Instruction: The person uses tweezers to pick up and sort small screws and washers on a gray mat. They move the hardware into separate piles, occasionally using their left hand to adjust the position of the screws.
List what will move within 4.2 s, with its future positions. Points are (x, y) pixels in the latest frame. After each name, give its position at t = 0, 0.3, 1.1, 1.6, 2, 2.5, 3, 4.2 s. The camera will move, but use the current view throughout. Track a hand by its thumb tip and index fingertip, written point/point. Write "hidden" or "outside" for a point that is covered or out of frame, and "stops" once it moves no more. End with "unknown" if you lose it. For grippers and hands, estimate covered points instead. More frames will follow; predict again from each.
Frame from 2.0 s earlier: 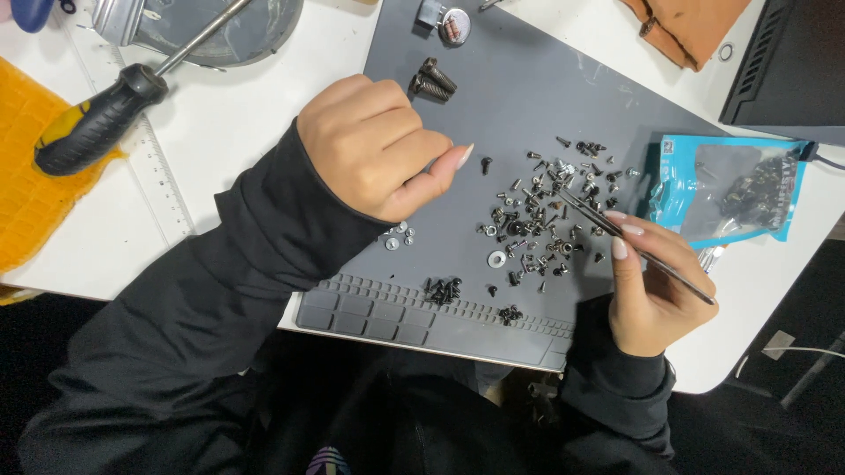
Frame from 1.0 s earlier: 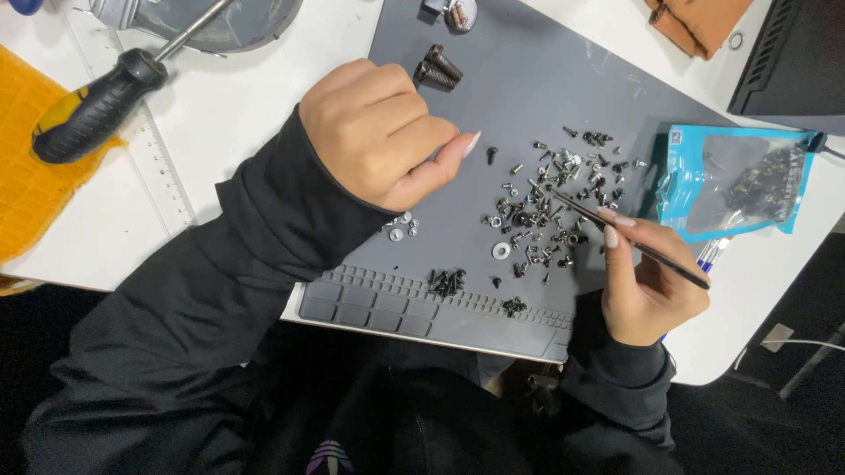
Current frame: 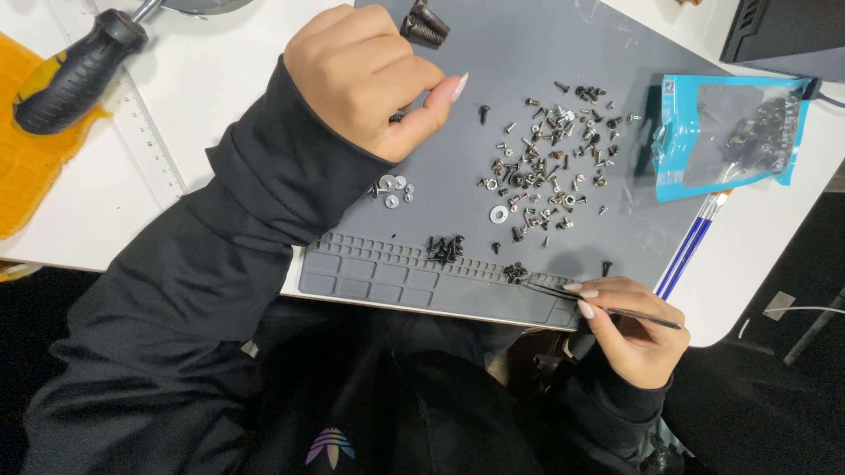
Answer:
black metal tweezers: (603, 306) (683, 297) (646, 199) (622, 194) (616, 193) (632, 183) (670, 184) (729, 184)
left hand: (452, 67)/(406, 101) (449, 67)/(405, 96) (465, 81)/(410, 113) (462, 86)/(413, 117) (461, 87)/(412, 118) (468, 85)/(441, 102) (450, 97)/(439, 110) (443, 82)/(434, 109)
right hand: (582, 301)/(587, 300) (653, 283)/(659, 285) (628, 179)/(635, 181) (601, 185)/(607, 187) (596, 184)/(604, 184) (602, 167)/(607, 168) (642, 156)/(652, 152) (720, 169)/(723, 165)

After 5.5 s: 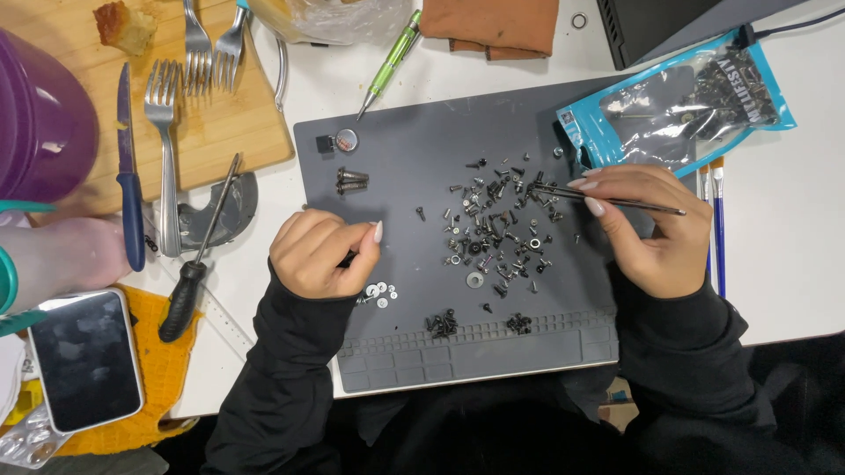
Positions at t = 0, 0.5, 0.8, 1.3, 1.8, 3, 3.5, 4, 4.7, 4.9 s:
black metal tweezers: (610, 199) (611, 200) (596, 199) (609, 199) (571, 282) (560, 271) (605, 252) (617, 246) (617, 232) (609, 236)
tiny black screw: hidden hidden hidden (528, 188) (518, 325) hidden hidden hidden hidden hidden
right hand: (590, 193)/(585, 191) (589, 191)/(588, 191) (575, 191)/(576, 191) (587, 190)/(585, 190) (561, 292)/(551, 293) (546, 282)/(539, 275) (585, 259)/(588, 249) (596, 250)/(598, 246) (592, 232)/(594, 231) (587, 238)/(589, 236)

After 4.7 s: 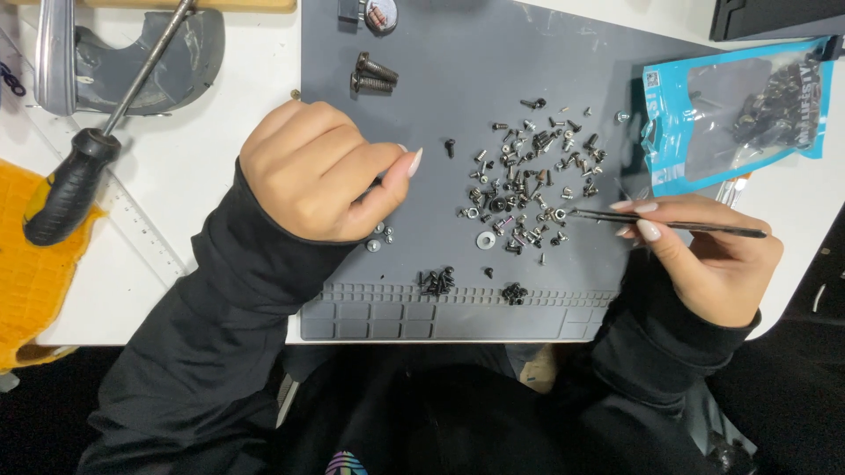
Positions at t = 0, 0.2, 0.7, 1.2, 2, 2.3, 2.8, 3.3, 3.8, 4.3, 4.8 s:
black metal tweezers: (669, 223) (660, 226) (664, 221) (678, 222) (674, 217) (690, 221) (723, 285) (672, 305) (689, 307) (680, 323) (680, 316)
small dark metal screw: hidden hidden hidden (568, 207) (570, 207) (573, 213) (607, 250) (586, 262) (603, 267) (603, 267) (599, 261)
left hand: (404, 144)/(383, 165) (406, 143)/(385, 161) (406, 142)/(385, 163) (388, 126)/(370, 149) (350, 97)/(342, 129) (335, 91)/(331, 128) (348, 98)/(340, 136) (357, 99)/(347, 144) (362, 101)/(352, 142) stops
right hand: (641, 216)/(641, 216) (634, 222)/(636, 220) (638, 212)/(642, 213) (658, 212)/(662, 210) (652, 202)/(661, 202) (669, 207)/(676, 206) (709, 273)/(718, 271) (664, 294)/(668, 293) (681, 293)/(681, 292) (687, 308)/(680, 307) (691, 295)/(686, 301)

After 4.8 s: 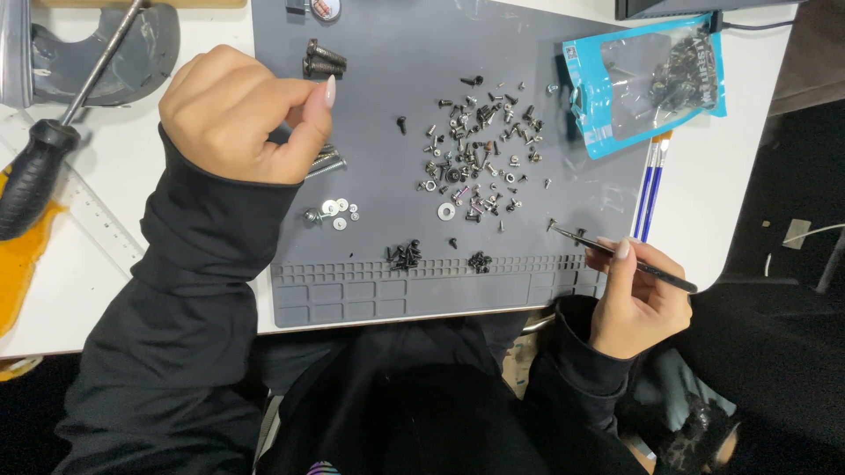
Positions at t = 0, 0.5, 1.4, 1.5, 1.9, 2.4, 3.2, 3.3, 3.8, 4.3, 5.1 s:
black metal tweezers: (625, 259) (646, 264) (623, 236) (640, 232) (648, 223) (607, 203) (581, 188) (572, 186) (587, 171) (557, 159) (571, 141)
small dark metal screw: (551, 224) (575, 229) (541, 178) stops
left hand: (312, 74)/(304, 117) (312, 75)/(304, 119) (318, 85)/(310, 122) (320, 86)/(309, 120) (327, 92)/(317, 116) (340, 102)/(327, 119) (348, 109)/(330, 121) (347, 108)/(328, 118) (345, 110)/(319, 126) (355, 112)/(314, 137) (352, 109)/(315, 144)
right hand: (630, 238)/(627, 245) (647, 242)/(646, 247) (587, 224)/(595, 222) (603, 218)/(612, 218) (608, 215)/(623, 211) (570, 200)/(579, 200) (542, 186)/(555, 175) (536, 182)/(548, 172) (553, 161)/(562, 156) (523, 155)/(529, 154) (539, 131)/(544, 125)

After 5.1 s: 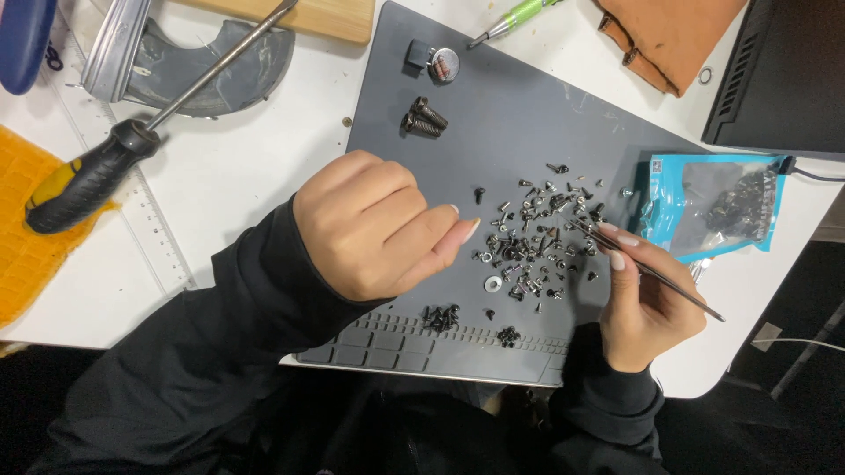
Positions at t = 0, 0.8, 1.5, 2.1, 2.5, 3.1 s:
black metal tweezers: (650, 270) (643, 268) (670, 264) (608, 291) (605, 288) (548, 299)
small black screw: hidden hidden hidden (511, 285) (514, 290) (461, 301)
left hand: (466, 208)/(418, 231) (467, 209)/(432, 221) (448, 177)/(421, 194) (423, 139)/(391, 176) stops
right hand: (619, 250)/(624, 244) (615, 251)/(616, 247) (654, 253)/(651, 248) (588, 287)/(586, 280) (589, 289)/(585, 278) (526, 299)/(523, 293)

